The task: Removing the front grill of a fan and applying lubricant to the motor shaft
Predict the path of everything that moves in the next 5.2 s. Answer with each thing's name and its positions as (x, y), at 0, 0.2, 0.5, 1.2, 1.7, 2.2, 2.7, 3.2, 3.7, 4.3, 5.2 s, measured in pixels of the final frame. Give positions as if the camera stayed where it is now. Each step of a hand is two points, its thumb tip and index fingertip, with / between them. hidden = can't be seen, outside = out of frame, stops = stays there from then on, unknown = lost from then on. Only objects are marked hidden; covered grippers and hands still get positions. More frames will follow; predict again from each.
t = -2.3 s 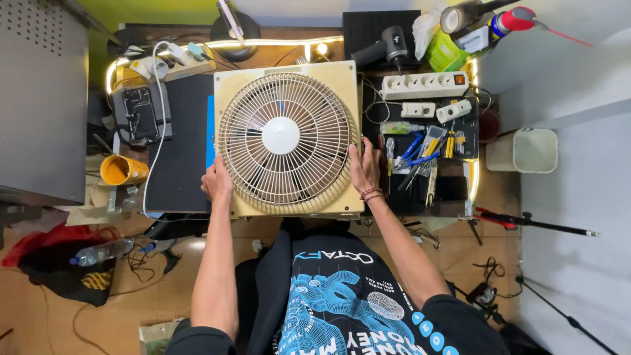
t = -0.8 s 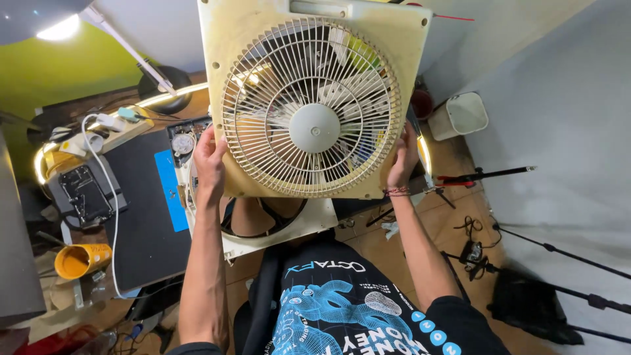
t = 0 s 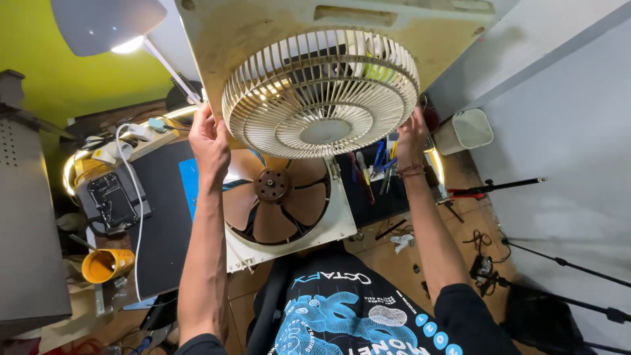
cream fan grill cover: (323, 91) (321, 70) (311, 51) (306, 10) (304, 7) (307, 5) (322, 29) stops
beige power cord with plug: hidden hidden hidden hidden hidden hidden hidden hidden (213, 219) (213, 219) (239, 263)
left hand: (227, 116)/(217, 95) (218, 98)/(208, 75) (220, 70)/(206, 43) (246, 25)/outside (255, 22)/(248, 3) (252, 21)/(244, 6) (248, 31)/(229, 17) (207, 185)/(204, 173) (227, 235)/(220, 217) (231, 239)/(218, 223) (231, 245)/(238, 257)
right hand: (406, 120)/(417, 105) (410, 95)/(416, 82) (399, 64)/(404, 49) outside outside outside outside (319, 148)/(322, 133) (316, 187)/(315, 176) (318, 187)/(318, 174) (254, 275)/(244, 264)

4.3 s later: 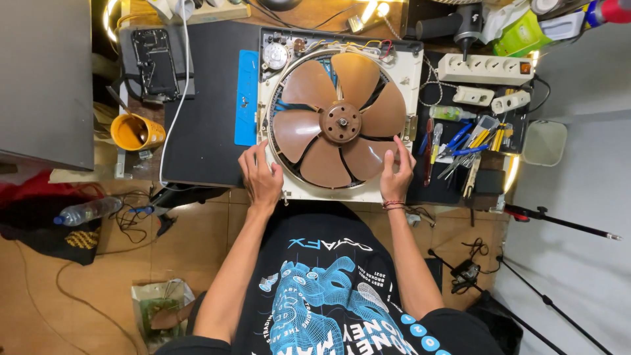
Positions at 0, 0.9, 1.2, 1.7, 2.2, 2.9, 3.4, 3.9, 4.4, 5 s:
beige power cord with plug: (267, 148) (277, 197) (273, 193) (217, 225) (235, 234) (239, 175) (235, 139) (236, 154) (245, 148) (236, 150)
left hand: (271, 166)/(267, 144) (276, 176)/(278, 191) (243, 188)/(271, 192) (209, 205)/(216, 204) (193, 155)/(202, 153) (235, 195)/(234, 179) (231, 167)/(229, 153) (223, 157)/(221, 143) (238, 151)/(234, 138) (211, 146)/(219, 151)
right hand: (389, 151)/(396, 137) (287, 215)/(279, 199) (269, 199)/(272, 211) (245, 226)/(228, 248) (234, 249)/(237, 267) (249, 111)/(232, 131) (254, 101)/(237, 111) (246, 166)/(242, 149) (249, 163)/(247, 156) (253, 170)/(256, 164)

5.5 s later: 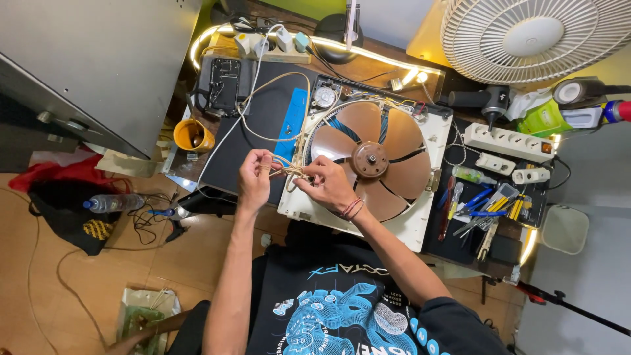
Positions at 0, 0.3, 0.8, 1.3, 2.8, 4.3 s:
beige power cord with plug: (287, 168) (293, 163) (307, 148) (304, 148) (302, 166) (298, 176)
left hand: (267, 155)/(272, 156) (270, 149)/(274, 151) (308, 173)/(295, 158) (281, 178)/(283, 170) (301, 166)/(296, 163) (282, 167)/(283, 169)
right hand: (299, 180)/(301, 174) (303, 174)/(308, 168) (307, 160)/(307, 169) (324, 140)/(319, 160) (310, 166)/(308, 159) (298, 181)/(290, 157)

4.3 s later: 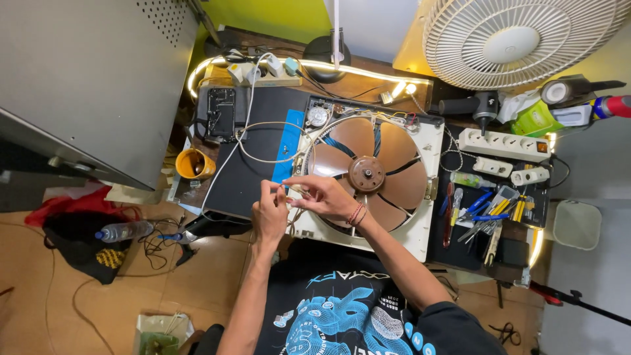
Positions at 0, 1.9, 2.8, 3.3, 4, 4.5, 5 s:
beige power cord with plug: (293, 197) (291, 196) (273, 213) (276, 185) (260, 156) (270, 136) (284, 117)
right hand: (293, 203)/(284, 181) (314, 151)/(309, 152) (286, 158)/(284, 152) (285, 143)/(283, 140) (262, 110)/(261, 104) (258, 86)/(259, 82) (254, 75)/(254, 72)

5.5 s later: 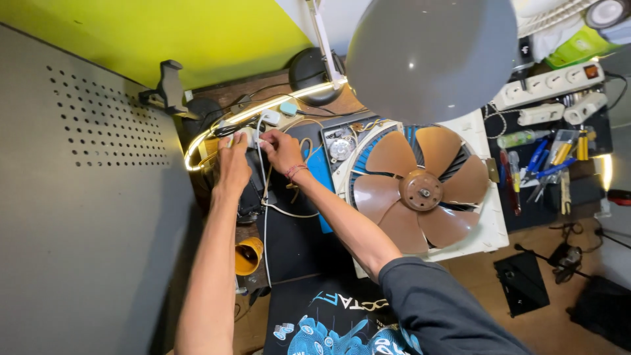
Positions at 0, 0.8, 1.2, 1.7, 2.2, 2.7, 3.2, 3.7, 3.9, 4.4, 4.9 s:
left hand: (241, 163)/(243, 136) (248, 162)/(247, 137) (306, 181)/(309, 172) (320, 137)/(321, 139) (323, 125)/(328, 137) (318, 120)/(325, 134) (323, 123)/(332, 139) (322, 126)/(327, 137) (321, 127)/(324, 136) (324, 129)/(331, 136) (325, 129)/(335, 134)
right hand: (261, 145)/(261, 138) (369, 265)/(358, 263) (422, 274)/(420, 273) (428, 269)/(431, 263) (430, 267)/(431, 264) (432, 268)/(435, 265) (432, 267)/(437, 261) (429, 273)/(428, 271) (414, 279)/(415, 283) (334, 216)/(332, 193) (328, 213)/(333, 189)

